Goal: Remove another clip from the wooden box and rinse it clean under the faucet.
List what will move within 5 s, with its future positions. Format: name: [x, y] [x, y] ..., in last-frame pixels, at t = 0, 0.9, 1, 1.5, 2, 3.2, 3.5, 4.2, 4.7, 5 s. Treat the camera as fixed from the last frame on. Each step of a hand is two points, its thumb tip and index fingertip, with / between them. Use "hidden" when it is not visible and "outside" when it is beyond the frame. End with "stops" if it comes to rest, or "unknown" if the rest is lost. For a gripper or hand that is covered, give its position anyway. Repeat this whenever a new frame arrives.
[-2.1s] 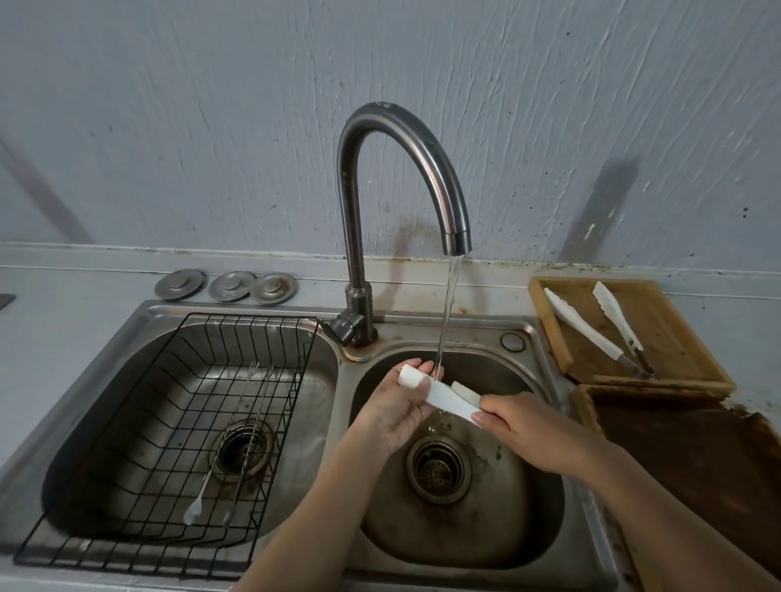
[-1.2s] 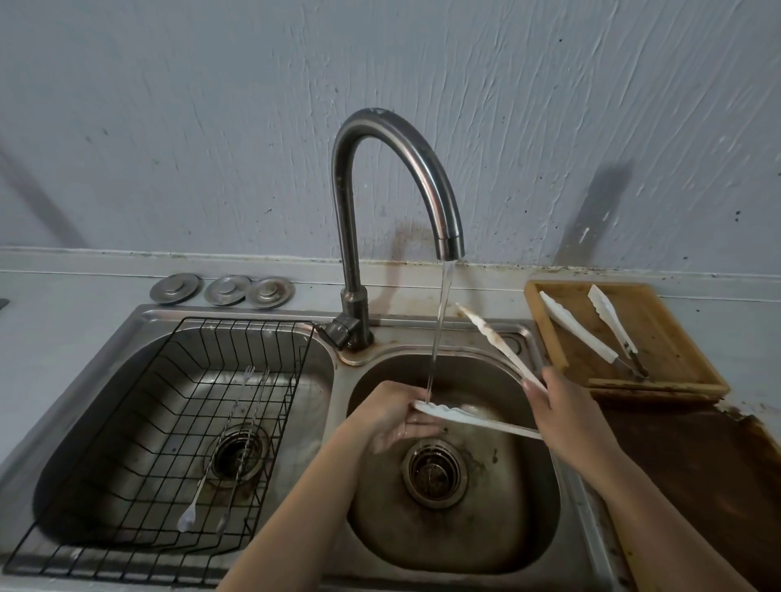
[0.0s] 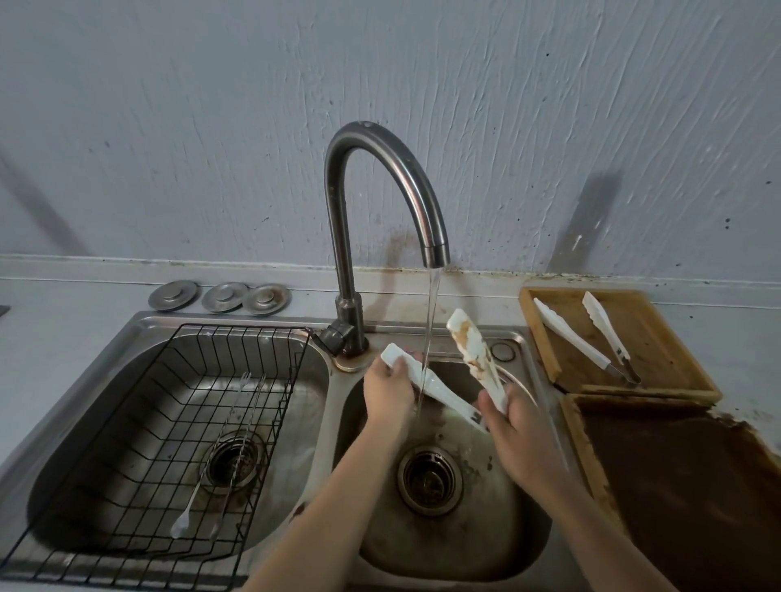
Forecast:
white plastic tongs: [469, 388] [459, 388] [459, 379] [447, 356] [410, 371] [465, 445] [464, 442] [497, 394] [504, 401] [499, 403]
left hand: [399, 363]/[410, 359] [410, 343]/[393, 323] [422, 353]/[404, 333] [422, 388]/[446, 371] [414, 382]/[422, 371] [404, 386]/[425, 395] [410, 401]/[414, 377] [411, 369]/[425, 379] [418, 390]/[433, 384] [436, 392]/[414, 396]
right hand: [476, 394]/[476, 400] [468, 427]/[461, 411] [462, 420]/[457, 393] [434, 371]/[435, 364] [415, 377]/[417, 401] [485, 444]/[499, 471] [498, 445]/[504, 470] [521, 408]/[529, 379] [528, 406]/[519, 407] [515, 401]/[507, 405]

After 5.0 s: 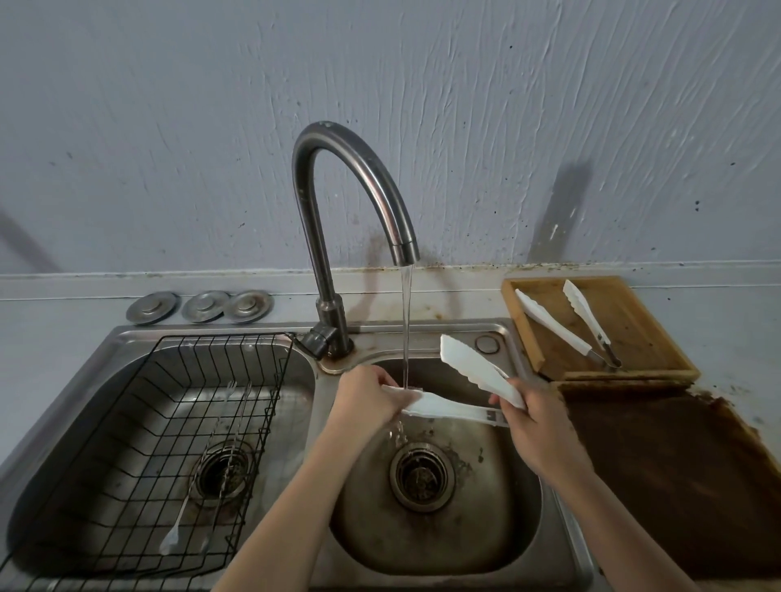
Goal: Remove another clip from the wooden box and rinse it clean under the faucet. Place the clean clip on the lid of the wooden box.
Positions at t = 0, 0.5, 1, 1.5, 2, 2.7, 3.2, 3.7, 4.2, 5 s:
white plastic tongs: [481, 395] [449, 402] [426, 402] [434, 415] [401, 377] [398, 380] [395, 392] [403, 381] [452, 339] [463, 484]
left hand: [418, 389]/[398, 395] [385, 345]/[407, 353] [415, 374]/[432, 371] [400, 357]/[409, 362] [377, 393]/[397, 398] [376, 396]/[399, 402] [338, 364]/[351, 372] [308, 341]/[305, 340] [314, 348]/[296, 328] [318, 356]/[295, 329]
right hand: [497, 393]/[489, 397] [452, 413]/[454, 398] [438, 384]/[429, 443] [446, 408]/[446, 463] [411, 336]/[413, 328] [398, 353]/[406, 339] [388, 399]/[412, 375] [415, 383]/[411, 424] [464, 350]/[456, 382] [451, 472]/[490, 494]

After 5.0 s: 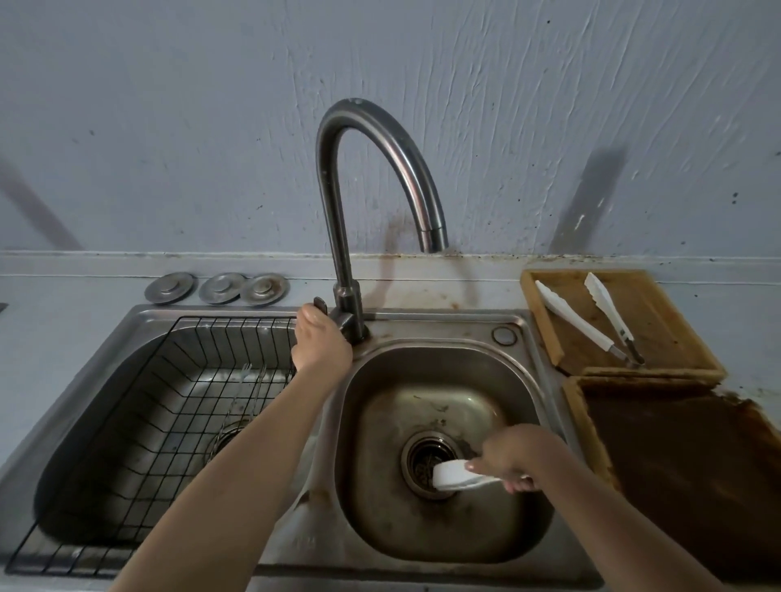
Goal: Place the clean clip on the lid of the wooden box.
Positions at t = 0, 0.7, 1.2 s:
white plastic tongs: [478, 474] [624, 305] [623, 310]
left hand: [336, 340]/[314, 312] [520, 327]/[528, 302] [551, 338]/[564, 326]
right hand: [467, 461]/[506, 485] [604, 319]/[646, 299] [604, 313]/[645, 302]

